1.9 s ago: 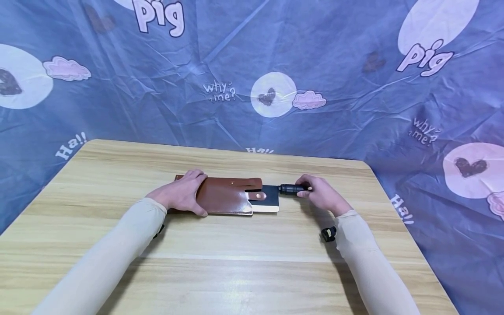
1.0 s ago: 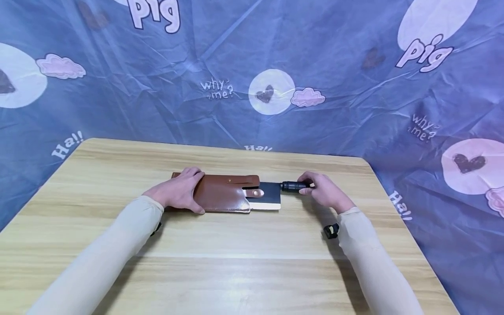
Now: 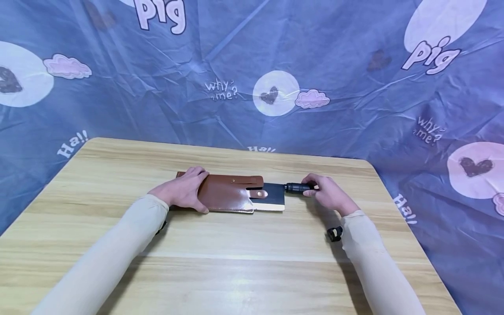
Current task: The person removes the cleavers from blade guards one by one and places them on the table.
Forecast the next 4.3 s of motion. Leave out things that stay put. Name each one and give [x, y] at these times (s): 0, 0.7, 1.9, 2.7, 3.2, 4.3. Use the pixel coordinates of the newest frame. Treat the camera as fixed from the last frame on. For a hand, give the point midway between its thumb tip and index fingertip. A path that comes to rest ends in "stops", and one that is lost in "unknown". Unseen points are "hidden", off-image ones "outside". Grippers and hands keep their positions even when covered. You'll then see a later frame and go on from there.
right hand: [308, 189] [310, 191] [315, 190] stops

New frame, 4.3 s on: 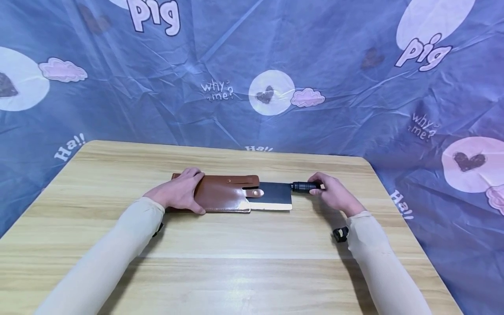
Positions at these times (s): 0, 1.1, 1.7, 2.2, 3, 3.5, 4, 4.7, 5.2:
brown leather blade guard: [215, 192] [213, 192] [213, 192] [214, 193] [211, 192] [210, 192] [210, 192] [205, 187] [203, 188]
black-handled cleaver: [277, 192] [280, 192] [281, 192] [283, 193] [285, 192] [286, 192] [288, 191] [292, 192] [296, 190]
left hand: [207, 193] [206, 193] [206, 192] [206, 193] [204, 192] [204, 193] [202, 192] [198, 188] [196, 189]
right hand: [316, 188] [320, 188] [322, 186] [323, 187] [327, 185] [328, 184] [330, 185] [337, 185] [342, 183]

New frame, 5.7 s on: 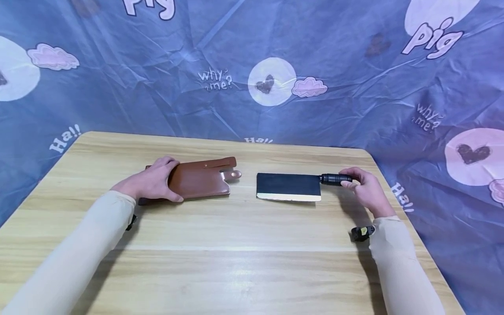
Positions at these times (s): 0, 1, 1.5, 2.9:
brown leather blade guard: [191, 180] [179, 182] [176, 183] [172, 184]
left hand: [184, 181] [172, 184] [168, 183] [166, 185]
right hand: [348, 178] [357, 176] [359, 176] [353, 184]

